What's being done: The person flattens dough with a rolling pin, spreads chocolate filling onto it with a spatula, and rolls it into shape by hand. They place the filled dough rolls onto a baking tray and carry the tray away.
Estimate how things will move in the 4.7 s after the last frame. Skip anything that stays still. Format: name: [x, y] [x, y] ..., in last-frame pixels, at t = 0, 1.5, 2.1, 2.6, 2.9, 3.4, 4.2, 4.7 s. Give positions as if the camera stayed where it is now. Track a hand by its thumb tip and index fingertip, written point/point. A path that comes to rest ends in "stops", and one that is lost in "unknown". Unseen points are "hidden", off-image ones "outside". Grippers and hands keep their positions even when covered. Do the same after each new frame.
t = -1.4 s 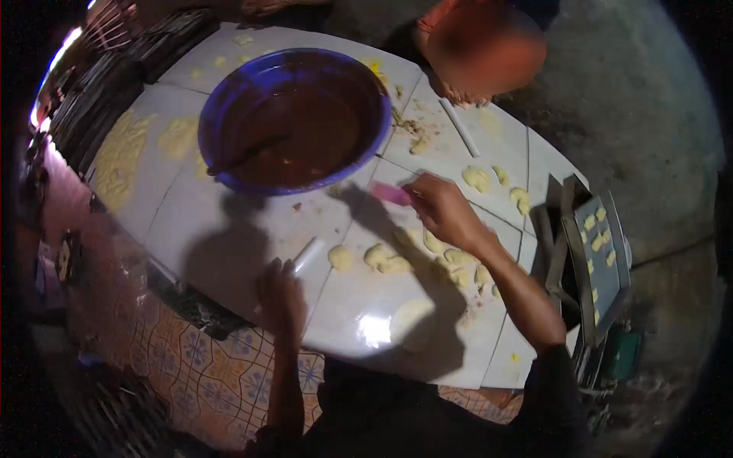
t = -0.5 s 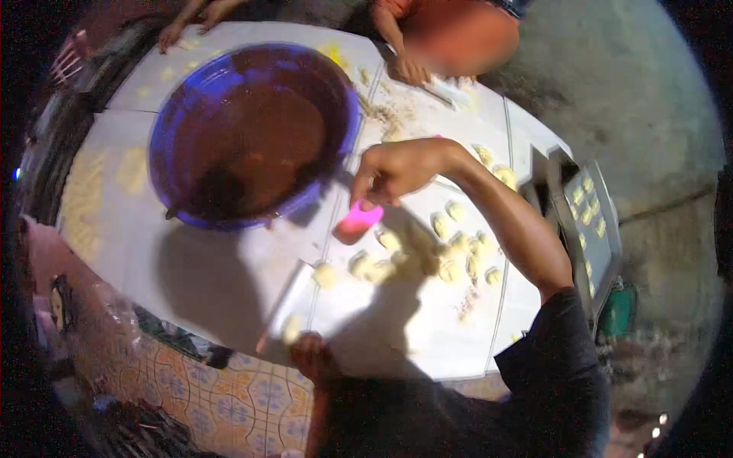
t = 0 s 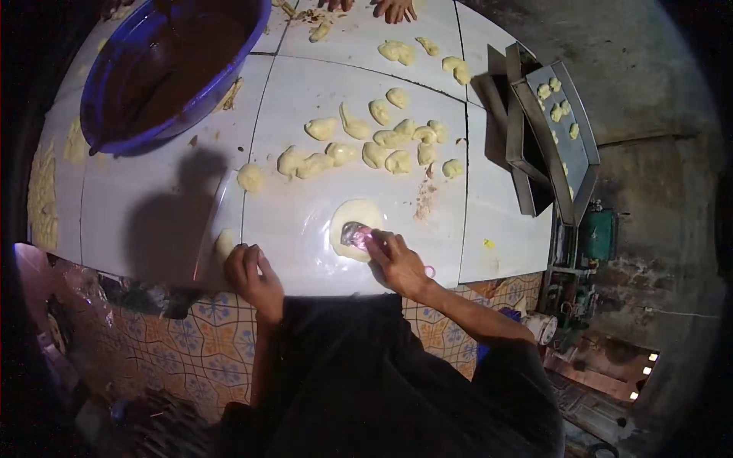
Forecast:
pink plastic spatula: [372, 240] [452, 212] stops
pale yellow dough piece: [356, 229] [356, 229] [356, 229] [355, 232] [352, 228] [351, 221] [353, 285] [358, 285]
thin brownish banana strip: hidden [346, 163] [345, 225] [346, 238] hidden hidden hidden hidden
left hand: [256, 250]/[254, 248] [253, 254]/[249, 248] [333, 228]/[335, 221] [335, 246]/[336, 241] [331, 229]/[336, 215] [342, 227]/[325, 196] [328, 281]/[343, 257] [336, 289]/[345, 264]
right hand: [375, 262]/[368, 237] [345, 163]/[342, 158] [364, 226]/[359, 217] [363, 250]/[362, 240] [365, 236]/[363, 222] [355, 226]/[369, 199] [370, 284]/[353, 265] [369, 264]/[358, 237]

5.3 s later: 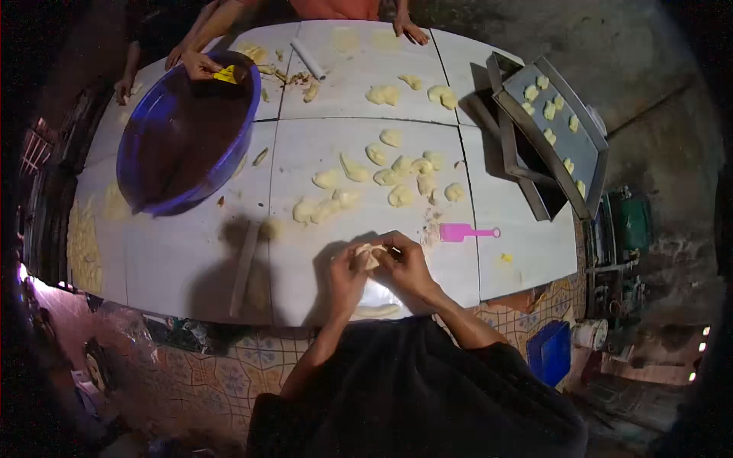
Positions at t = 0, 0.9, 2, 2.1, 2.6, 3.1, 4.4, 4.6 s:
pink plastic spatula: [464, 232] [464, 232] [464, 232] [464, 232] [461, 236] [443, 215] [369, 239] [385, 260]
white rolling pin: [244, 268] [241, 263] [379, 250] [380, 232] [359, 227] [235, 267] [244, 274] [244, 274]
left hand: [367, 251]/[364, 243] [239, 284]/[224, 267] [358, 231]/[339, 204] [356, 199]/[338, 173] [373, 230]/[391, 203] [238, 261]/[226, 244] [269, 285]/[254, 274] [271, 282]/[254, 271]
right hand: [376, 252]/[373, 239] [399, 271]/[394, 250] [397, 236]/[397, 220] [400, 216]/[400, 200] [460, 239]/[458, 221] [451, 218]/[451, 211] [386, 243]/[366, 241] [392, 274]/[386, 256]

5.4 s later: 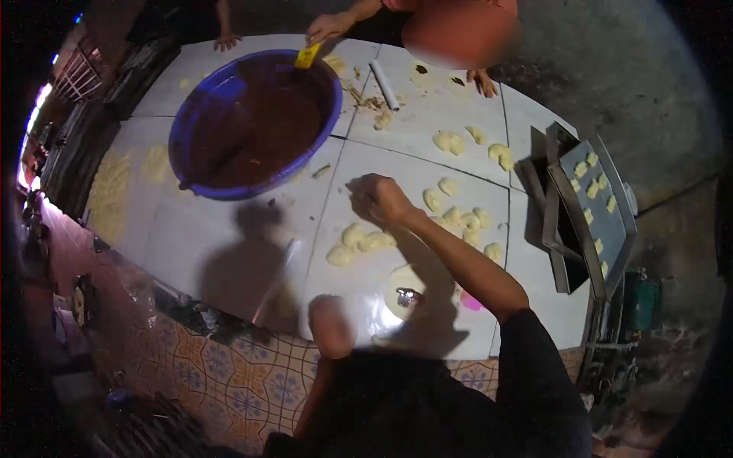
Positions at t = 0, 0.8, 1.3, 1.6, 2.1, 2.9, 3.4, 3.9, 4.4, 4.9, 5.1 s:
pale yellow dough piece: [396, 346] [396, 346] [396, 346] [396, 346] [396, 346] [396, 346] [387, 346] [561, 289] [600, 218] stops
pale yellow dough piece: [404, 293] [404, 293] [407, 290] [410, 290] [406, 287] [406, 315] [387, 338] [565, 288] [601, 220] stops
thin brownish banana strip: [322, 171] [405, 287] [405, 303] hidden hidden hidden hidden hidden hidden hidden hidden
left hand: [337, 312]/[339, 301] [393, 283]/[397, 272] [395, 312]/[399, 306] [396, 293]/[401, 286] [400, 306]/[390, 286] [387, 317]/[401, 292] [375, 340]/[368, 317] [435, 304]/[437, 292] [430, 284]/[428, 278] [328, 301]/[320, 286] [339, 303]/[332, 285]
right hand: [357, 200]/[355, 189] [413, 289]/[410, 283] [417, 320]/[413, 313] [422, 294]/[418, 288] [417, 300]/[420, 281] [417, 322]/[407, 304] [389, 353]/[385, 327] [572, 283]/[561, 270] [601, 211]/[598, 216] [495, 330]/[510, 315] [494, 331]/[514, 324]

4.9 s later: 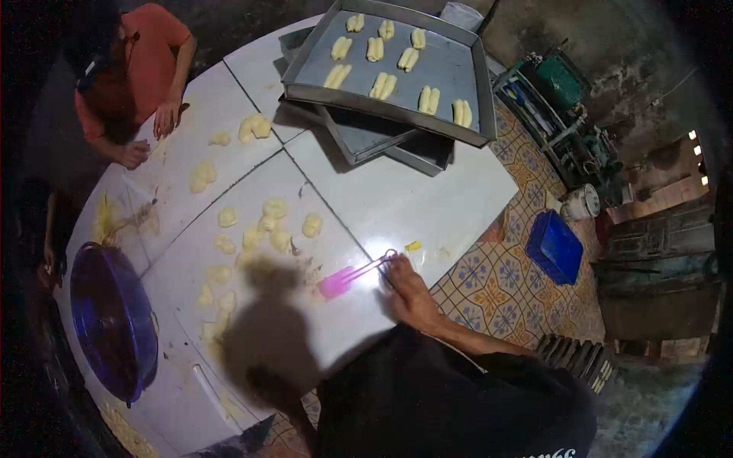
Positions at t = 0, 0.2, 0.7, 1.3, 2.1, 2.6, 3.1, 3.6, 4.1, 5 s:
pink plastic spatula: [349, 276] [349, 276] [349, 276] [349, 276] [349, 276] [349, 276] [349, 276] [349, 276] [349, 276] [129, 348]
white rolling pin: [214, 397] [214, 397] [214, 397] [214, 397] [214, 397] [214, 397] [211, 398] [302, 363] [270, 317] [217, 405]
pale yellow dough piece: [268, 271] [268, 271] [268, 271] [264, 272] [284, 351] stops
left hand: [271, 371]/[256, 367] [272, 370]/[255, 364] [270, 379]/[262, 374] [261, 371]/[257, 365] [275, 356]/[257, 349] [270, 367]/[235, 364] [217, 402]/[201, 401] [298, 375]/[288, 364] [224, 305]/[187, 307] [248, 400]/[237, 397]
right hand: [384, 289]/[385, 262] [403, 271]/[415, 246] [289, 370]/[269, 346] [265, 283]/[267, 274] [301, 343]/[291, 330] [310, 349]/[293, 336] [314, 349]/[287, 339] [323, 352]/[307, 344] [293, 272]/[283, 254] [130, 329]/[126, 330]

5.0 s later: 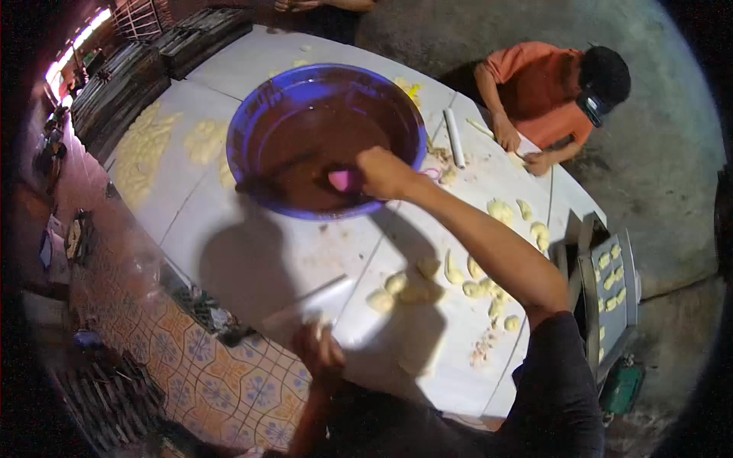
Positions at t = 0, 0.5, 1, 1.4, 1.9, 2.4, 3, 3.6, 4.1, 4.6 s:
pink plastic spatula: [349, 180] [360, 186] [439, 352] [428, 363] hidden hidden [496, 356] stops
thin brownish banana strip: hidden hidden hidden hidden hidden hidden [421, 286] [416, 343] [411, 351] hidden
left hand: [330, 334]/[327, 321] [333, 350]/[324, 337] [331, 330]/[316, 316] [332, 329]/[319, 313] [330, 332]/[317, 318] [327, 333]/[313, 322] [324, 335]/[314, 324] [406, 342]/[409, 338] [401, 350]/[402, 348] [402, 345]/[413, 334]
right hand: [364, 174]/[353, 164] [347, 198]/[345, 192] [447, 361]/[426, 350] [429, 379]/[431, 359] [429, 299]/[427, 282] [362, 193]/[369, 191] [428, 300]/[433, 295] [421, 352]/[422, 347] [426, 359]/[426, 354] [420, 353]/[425, 341]

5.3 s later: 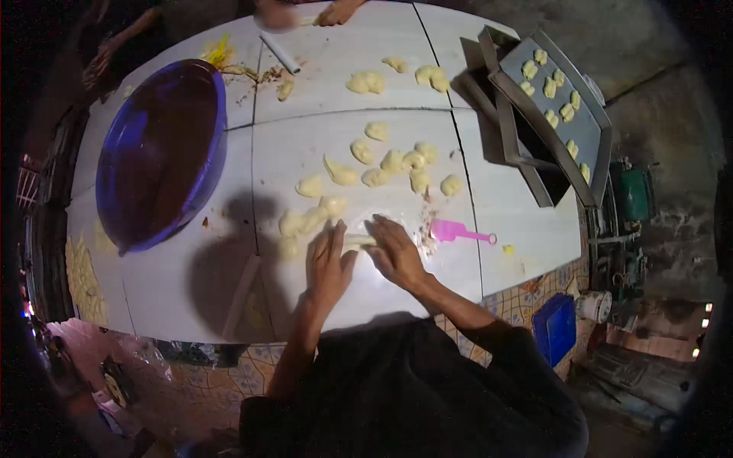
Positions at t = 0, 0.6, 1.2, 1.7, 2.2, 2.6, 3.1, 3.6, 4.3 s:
white rolling pin: [240, 298] [240, 298] [240, 298] [240, 298] [240, 298] [240, 298] [240, 298] [222, 286] [362, 279]
pale yellow dough piece: [360, 242] [369, 313] stops
pale yellow dough piece: [333, 206] [333, 206] [333, 206] [333, 206] [371, 215] [360, 266] [353, 265] [368, 271] [368, 271]
left hand: [352, 251]/[338, 217] [361, 320]/[364, 298] [315, 301]/[313, 283] [303, 294]/[297, 280] [317, 234]/[299, 206] [343, 260]/[335, 245] [318, 281]/[288, 258] [231, 298]/[222, 288] [342, 290]/[339, 267]
right hand: [372, 243]/[373, 218] [474, 267]/[482, 250] [348, 264]/[349, 231] [336, 286]/[326, 257] [368, 220]/[365, 200] [378, 257]/[378, 236] [378, 276]/[373, 254] [397, 273]/[391, 246] [385, 274]/[383, 256]

